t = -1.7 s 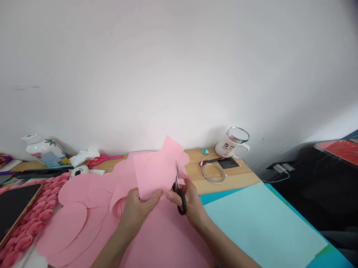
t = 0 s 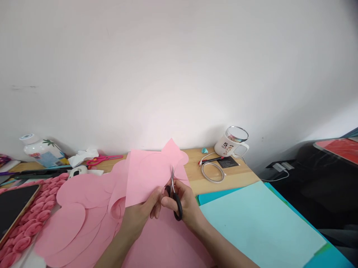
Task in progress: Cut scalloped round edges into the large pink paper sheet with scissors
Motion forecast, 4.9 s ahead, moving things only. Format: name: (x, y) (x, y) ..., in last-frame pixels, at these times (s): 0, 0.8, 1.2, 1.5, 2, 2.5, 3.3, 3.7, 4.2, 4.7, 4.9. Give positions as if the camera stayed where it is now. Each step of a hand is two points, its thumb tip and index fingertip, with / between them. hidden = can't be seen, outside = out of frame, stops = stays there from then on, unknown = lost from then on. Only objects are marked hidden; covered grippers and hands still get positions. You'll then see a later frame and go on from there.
left hand: (162, 187)/(157, 209) (164, 189)/(163, 211) (164, 190)/(163, 212) (164, 190)/(163, 212) (162, 189)/(161, 210) (158, 187)/(157, 208) (160, 188)/(148, 208) (159, 187)/(148, 209) (158, 188)/(147, 210) (157, 186)/(150, 205) (156, 185)/(152, 204)
right hand: (161, 201)/(164, 189) (163, 201)/(169, 193) (164, 200)/(169, 192) (164, 199)/(169, 193) (163, 199)/(168, 192) (161, 200)/(168, 195) (161, 203)/(167, 193) (162, 203)/(167, 192) (161, 201)/(166, 194) (162, 199)/(166, 195) (162, 199)/(166, 197)

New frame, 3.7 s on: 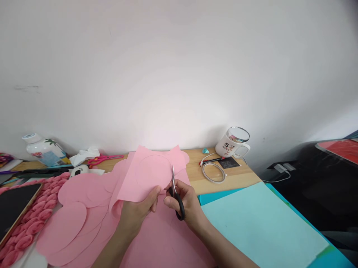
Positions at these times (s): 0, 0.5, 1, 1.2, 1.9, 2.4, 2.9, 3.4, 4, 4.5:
pink paper piece with traced circle: (150, 173) (150, 173) (148, 171) (148, 170) (145, 173) (146, 173) (146, 171) (146, 168) (142, 177) (142, 175)
left hand: (160, 187)/(148, 209) (159, 188)/(147, 210) (157, 185)/(150, 205) (156, 185)/(152, 204) (160, 188)/(150, 207) (161, 188)/(153, 203) (160, 187)/(153, 200) (158, 186)/(152, 207) (162, 188)/(153, 207) (160, 188)/(150, 209)
right hand: (162, 203)/(167, 192) (162, 201)/(167, 194) (162, 199)/(166, 195) (162, 199)/(166, 197) (158, 202)/(164, 197) (159, 201)/(167, 197) (160, 201)/(164, 194) (159, 202)/(164, 197) (157, 207)/(164, 203) (158, 205)/(164, 203)

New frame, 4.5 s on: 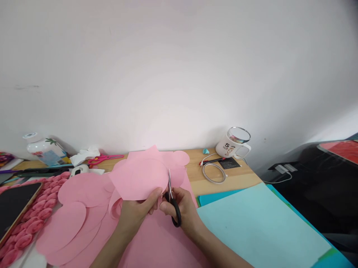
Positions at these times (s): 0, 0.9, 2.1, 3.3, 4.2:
pink paper piece with traced circle: (142, 175) (141, 172) (146, 171) stops
right hand: (158, 206)/(164, 203) (155, 206)/(164, 199) (159, 203)/(174, 199) (157, 202)/(168, 182) (155, 205)/(167, 179)

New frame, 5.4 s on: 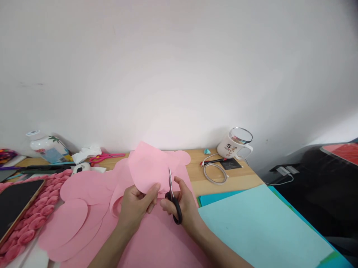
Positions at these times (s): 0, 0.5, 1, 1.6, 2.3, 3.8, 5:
left hand: (160, 185)/(150, 206) (161, 188)/(157, 193) (161, 188)/(152, 201) (160, 184)/(152, 207) (162, 188)/(150, 209) (161, 188)/(148, 204) (161, 187)/(150, 207)

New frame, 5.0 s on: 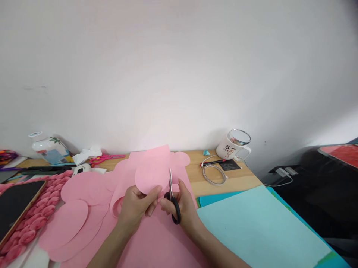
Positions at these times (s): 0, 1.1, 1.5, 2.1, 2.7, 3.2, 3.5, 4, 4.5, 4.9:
left hand: (160, 188)/(150, 207) (160, 188)/(147, 203) (159, 187)/(146, 202) (159, 185)/(147, 207) (160, 189)/(146, 202) (160, 188)/(146, 201) (160, 188)/(144, 201) (159, 186)/(147, 208) stops

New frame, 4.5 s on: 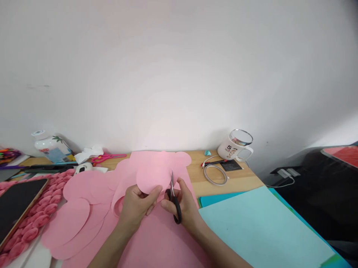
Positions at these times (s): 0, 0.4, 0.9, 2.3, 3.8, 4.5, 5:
right hand: (158, 203)/(169, 180) (158, 202)/(169, 180) (158, 201)/(168, 181) (158, 202)/(171, 182) (158, 205)/(170, 184) (158, 202)/(170, 184) (156, 207)/(167, 189)

